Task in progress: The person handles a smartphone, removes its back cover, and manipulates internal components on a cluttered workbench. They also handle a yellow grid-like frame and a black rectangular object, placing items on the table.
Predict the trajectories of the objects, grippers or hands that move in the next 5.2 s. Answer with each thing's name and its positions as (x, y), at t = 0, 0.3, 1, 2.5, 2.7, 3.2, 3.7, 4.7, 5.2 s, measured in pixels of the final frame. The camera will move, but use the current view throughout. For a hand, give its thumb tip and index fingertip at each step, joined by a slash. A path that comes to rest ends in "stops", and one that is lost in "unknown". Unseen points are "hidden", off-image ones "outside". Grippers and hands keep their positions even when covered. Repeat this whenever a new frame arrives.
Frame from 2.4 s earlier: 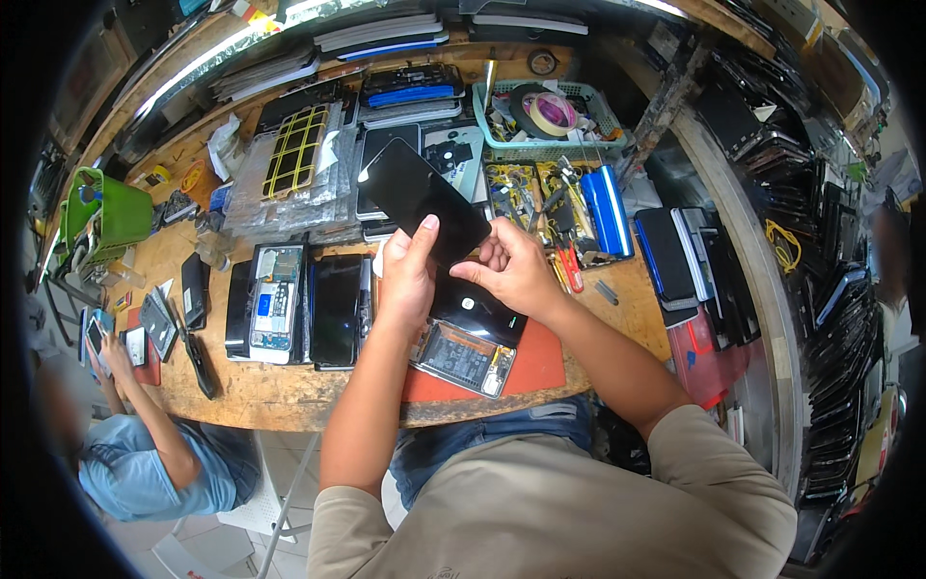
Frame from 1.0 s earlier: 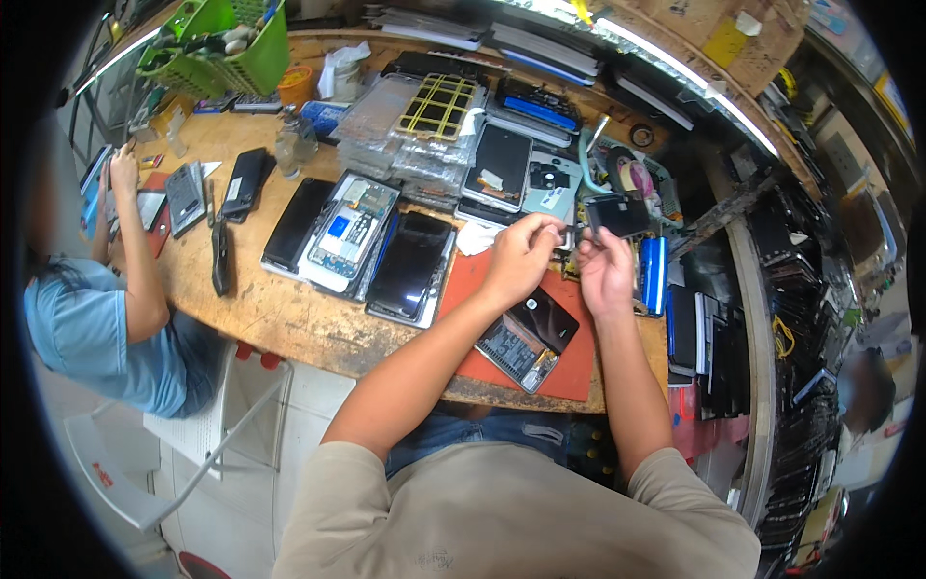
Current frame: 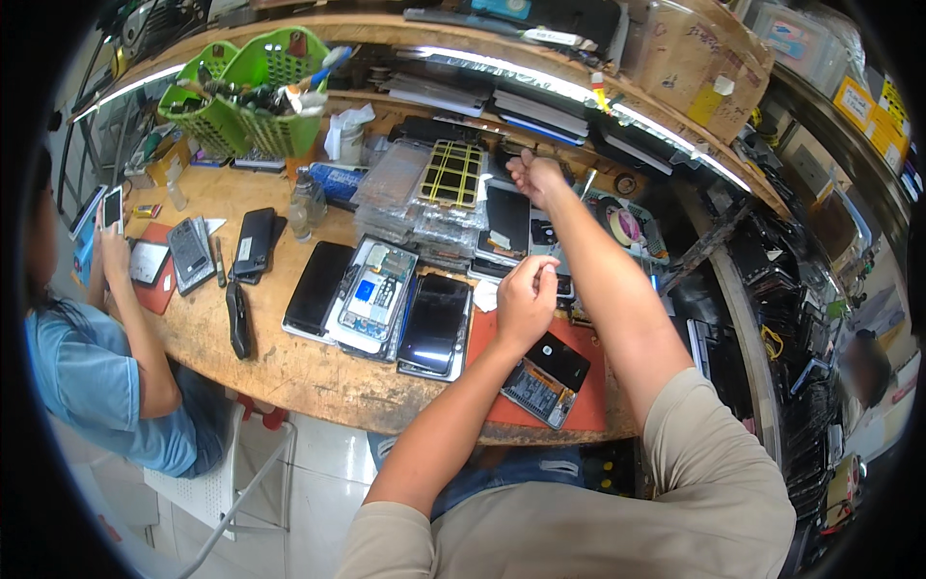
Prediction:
left hand: (549, 267)/(552, 264) (555, 269)/(558, 267) (563, 280)/(564, 279) (567, 310)/(567, 306) (562, 307)/(562, 301) (493, 246)/(489, 223) (345, 390)/(344, 379) (396, 378)/(397, 367) (395, 380)/(397, 372)
right hand: (522, 147)/(509, 160) (527, 153)/(516, 169) (617, 266)/(607, 283) (569, 320)/(575, 319) (568, 319)/(572, 318) (565, 303)/(567, 309) (582, 302)/(582, 302) (564, 344)/(567, 341) (591, 296)/(593, 292)

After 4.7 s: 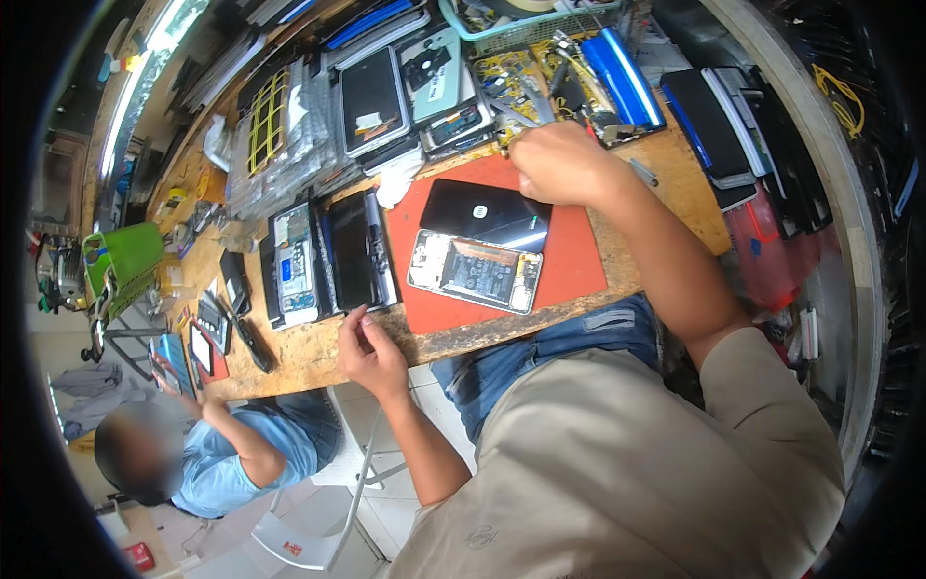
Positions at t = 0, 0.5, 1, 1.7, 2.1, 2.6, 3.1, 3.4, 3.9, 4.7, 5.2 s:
right hand: (533, 175)/(537, 168) (519, 106)/(518, 99) (506, 102)/(528, 108) (514, 95)/(526, 95) (524, 83)/(518, 79) (520, 96)/(515, 92) (508, 93)/(528, 98) (505, 95)/(527, 101) (513, 85)/(536, 101) (514, 105)/(530, 105) (512, 93)/(533, 108)

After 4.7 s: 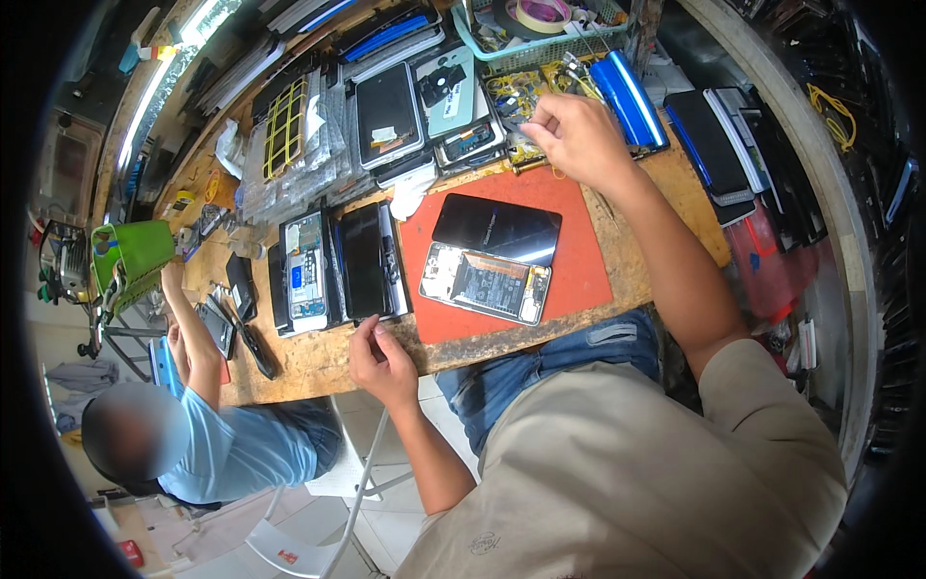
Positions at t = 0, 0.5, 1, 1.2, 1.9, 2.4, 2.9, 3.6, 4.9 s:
glossy black phone display: (363, 262) (363, 262) (363, 262) (363, 262) (363, 262) (363, 262) (333, 257) (362, 260) (363, 260)
white phone frame with blue sticker: (305, 271) (305, 271) (305, 271) (305, 271) (305, 271) (305, 271) (305, 271) (305, 271) (267, 276)
left hand: (374, 327)/(373, 317) (375, 328)/(375, 318) (375, 327)/(375, 318) (376, 327)/(375, 318) (375, 328)/(374, 319) (382, 309)/(343, 297) (340, 302)/(337, 303) (364, 318)/(341, 313) (296, 295)/(251, 293)
right hand: (525, 124)/(540, 124) (525, 112)/(543, 127) (526, 105)/(547, 111) (523, 107)/(545, 112) (526, 106)/(549, 108) (518, 107)/(542, 109) (516, 102)/(536, 105) (519, 101)/(541, 112) (525, 104)/(543, 113)

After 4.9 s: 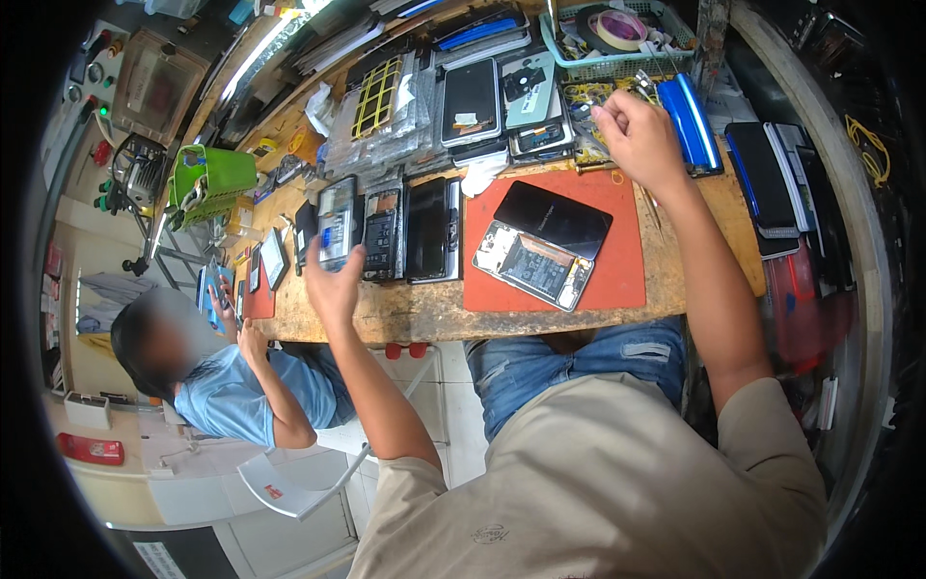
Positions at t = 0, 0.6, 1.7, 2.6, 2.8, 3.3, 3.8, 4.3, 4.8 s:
white phone frame with blue sticker: (336, 224) (338, 231) (423, 216) (418, 227) stops
left hand: (359, 247)/(316, 238) (361, 259)/(317, 248) (460, 240)/(406, 220) (374, 256)/(342, 255) (383, 256)/(348, 247) (397, 257)/(357, 243) (399, 256)/(360, 240) (375, 250)/(349, 242) (415, 269)/(375, 245)
right hand: (594, 111)/(610, 122) (592, 122)/(606, 129) (598, 131)/(611, 136) (599, 140)/(612, 142) stops

